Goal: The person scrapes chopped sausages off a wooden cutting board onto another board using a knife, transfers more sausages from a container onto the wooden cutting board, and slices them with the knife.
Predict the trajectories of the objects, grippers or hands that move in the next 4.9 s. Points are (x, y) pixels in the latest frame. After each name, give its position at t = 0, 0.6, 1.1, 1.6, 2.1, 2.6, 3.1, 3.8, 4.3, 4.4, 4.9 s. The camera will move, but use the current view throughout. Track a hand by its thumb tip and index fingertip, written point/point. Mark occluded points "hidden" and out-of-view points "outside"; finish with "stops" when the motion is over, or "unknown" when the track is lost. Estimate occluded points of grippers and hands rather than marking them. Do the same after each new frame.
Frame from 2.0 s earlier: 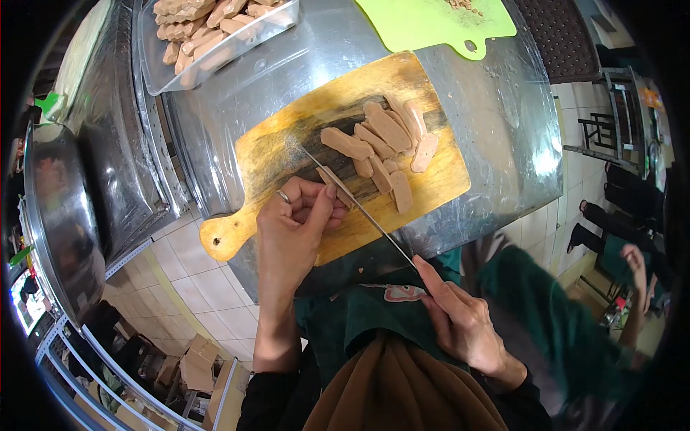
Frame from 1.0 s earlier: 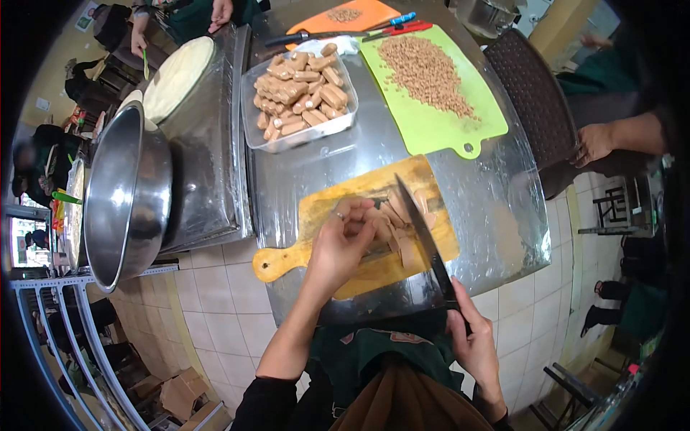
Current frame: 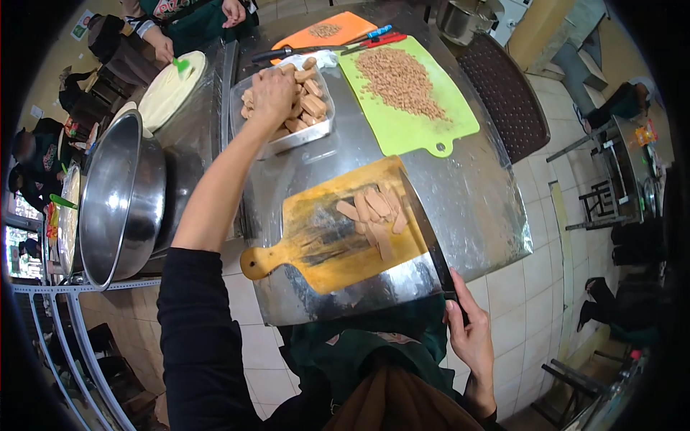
black-handled kitchen knife: (436, 250) (378, 260) (369, 264) (371, 274) (363, 278) (356, 269) (361, 268) (364, 266) (363, 274) (361, 273) (351, 267)
short pale sausage: hidden (329, 240) (339, 245) stops
left hand: (286, 83)/(287, 76) (333, 246)/(320, 237) (340, 245)/(328, 242) stops
right hand: (450, 303)/(453, 270) (404, 309)/(403, 273) (399, 313)/(395, 279) (406, 332)/(398, 290) (407, 343)/(393, 293) (401, 333)/(384, 281) (392, 326)/(386, 277) (404, 321)/(393, 279) (409, 331)/(393, 286) (406, 334)/(390, 285) (395, 323)/(379, 278)

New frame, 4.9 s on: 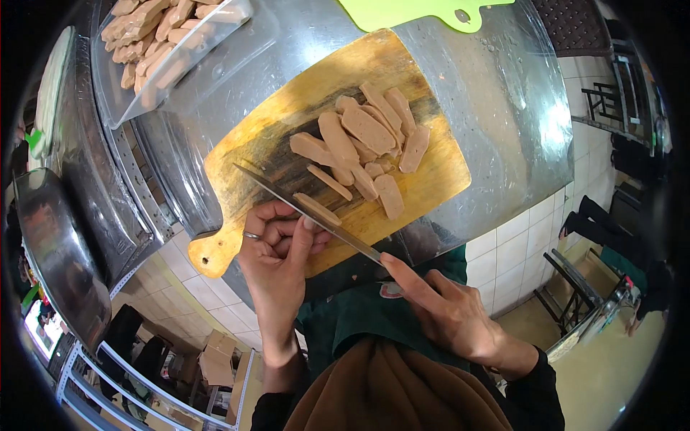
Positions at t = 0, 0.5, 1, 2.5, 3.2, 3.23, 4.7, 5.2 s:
black-handled kitchen knife: (340, 234) (328, 219) (353, 226) (366, 244) (374, 231) (373, 231) (363, 248) (368, 249)
short pale sausage: (316, 211) (316, 212) (314, 213) hidden (317, 206) (317, 206) (308, 222) (308, 225)
right hand: (417, 305)/(389, 259) (395, 288)/(372, 238) (417, 286)/(400, 248) (438, 312)/(416, 272) (433, 298)/(420, 258) (432, 299)/(420, 259) (424, 307)/(409, 272) (428, 313)/(413, 280)

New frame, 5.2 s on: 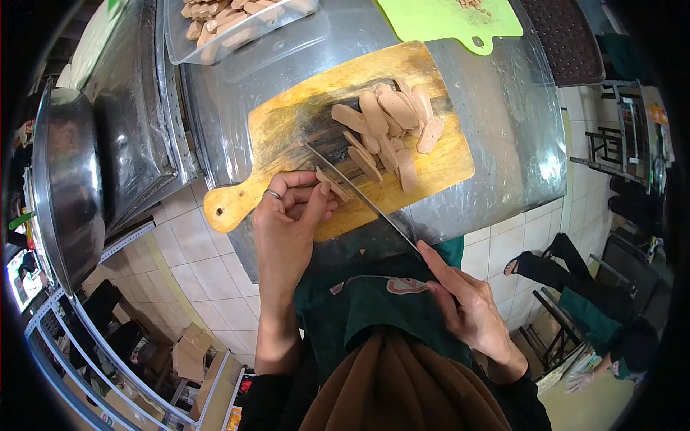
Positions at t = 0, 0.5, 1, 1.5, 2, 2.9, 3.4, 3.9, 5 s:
black-handled kitchen knife: (383, 215) (375, 226) (367, 220) (357, 211) (348, 201) (331, 183) (360, 203) (430, 157) (461, 145)
left hand: (323, 183)/(318, 179) (321, 184)/(318, 180) (320, 185)/(318, 180) (321, 183)/(319, 180) (323, 182)/(319, 181) (322, 184)/(317, 182) (324, 184)/(318, 181) (327, 168)/(321, 159) outside
right hand: (431, 288)/(422, 244) (432, 300)/(419, 254) (423, 293)/(406, 246) (411, 285)/(394, 236) (397, 277)/(382, 222) (380, 252)/(368, 201) (419, 272)/(401, 226) (466, 225)/(455, 179) (484, 227)/(485, 179)

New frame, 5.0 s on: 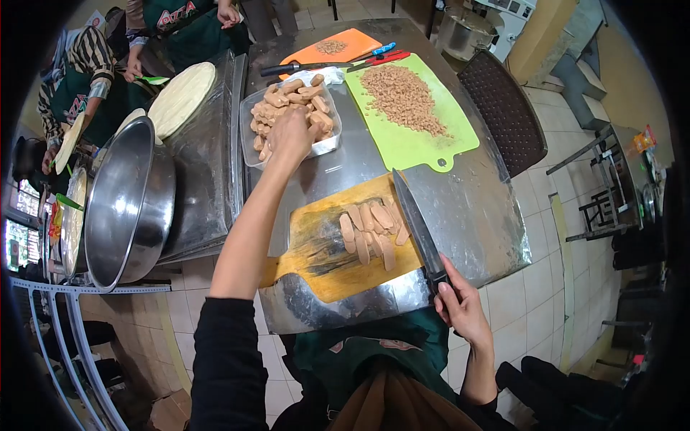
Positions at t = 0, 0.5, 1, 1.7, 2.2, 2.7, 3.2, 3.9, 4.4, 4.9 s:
black-handled kitchen knife: (420, 235) (428, 240) (409, 260) (372, 274) (365, 268) (366, 276) (363, 280) (349, 268) (362, 267) (365, 274)
short pale sausage: hidden hidden (298, 99) (338, 258) stops
left hand: (320, 127)/(304, 117) (314, 93)/(306, 84) (299, 94)/(293, 91) (334, 266)/(324, 251) (338, 256)/(330, 247) stops
right hand: (440, 287)/(440, 256) (446, 298)/(448, 267) (430, 317)/(432, 283) (400, 315)/(394, 280) (394, 314)/(387, 279) (413, 332)/(395, 289) (412, 336)/(393, 290) (398, 317)/(379, 278) (405, 313)/(388, 278) (405, 322)/(392, 286)

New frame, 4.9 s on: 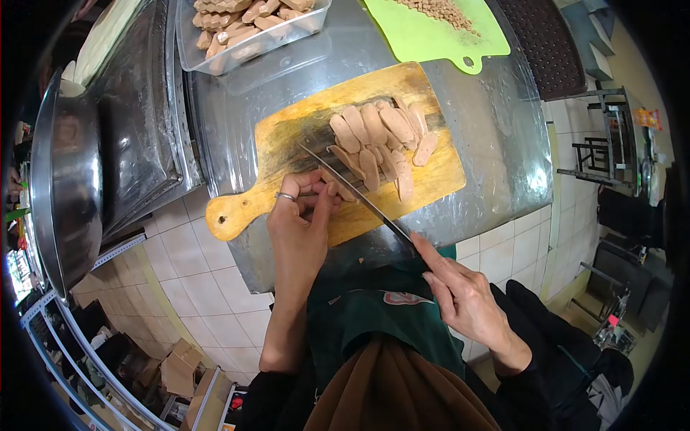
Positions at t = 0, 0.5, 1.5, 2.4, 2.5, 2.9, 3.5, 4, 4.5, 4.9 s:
black-handled kitchen knife: (375, 211) (372, 213) (367, 205) (426, 155) (429, 155) (441, 166) (418, 191) (380, 216) (374, 212) (373, 211)
short pale sausage: (339, 186) (338, 184) (339, 188) (337, 167) (337, 167) (337, 167) (337, 167) hidden hidden hidden
short pale sausage: hidden hidden hidden hidden hidden hidden (262, 38) (324, 189) (331, 185) (330, 186)
left hand: (331, 186)/(322, 178) (329, 187)/(322, 179) (331, 185)/(324, 179) (277, 56)/(275, 46) (271, 22)/(274, 8) outside (280, 46)/(243, 59) (320, 194)/(299, 186) (328, 184)/(313, 184) (325, 180)/(312, 177)
right hand: (430, 278)/(418, 233) (430, 289)/(417, 238) (427, 266)/(410, 224) (462, 231)/(455, 186) (462, 232)/(456, 186) (464, 237)/(462, 193) (448, 269)/(447, 222) (419, 277)/(413, 229) (413, 273)/(406, 228) (415, 271)/(404, 225)

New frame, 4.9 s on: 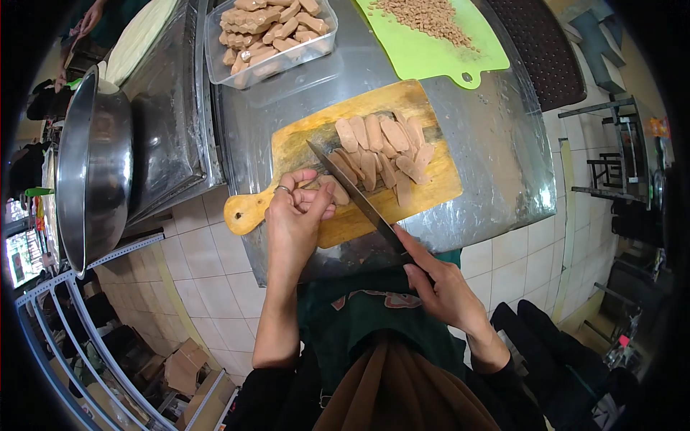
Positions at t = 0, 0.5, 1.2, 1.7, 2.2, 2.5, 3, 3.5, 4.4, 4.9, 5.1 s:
black-handled kitchen knife: (372, 213) (376, 208) (377, 217) (369, 223) (346, 200) (357, 208) (355, 203) (372, 204) (371, 214) stops
right hand: (409, 271)/(400, 227) (417, 270)/(408, 225) (436, 288)/(418, 237) (437, 305)/(413, 240) (413, 276)/(386, 213) (414, 274)/(392, 216) (419, 268)/(392, 215) (422, 265)/(409, 220) (422, 279)/(407, 231) (427, 282)/(407, 232) (427, 281)/(408, 231)

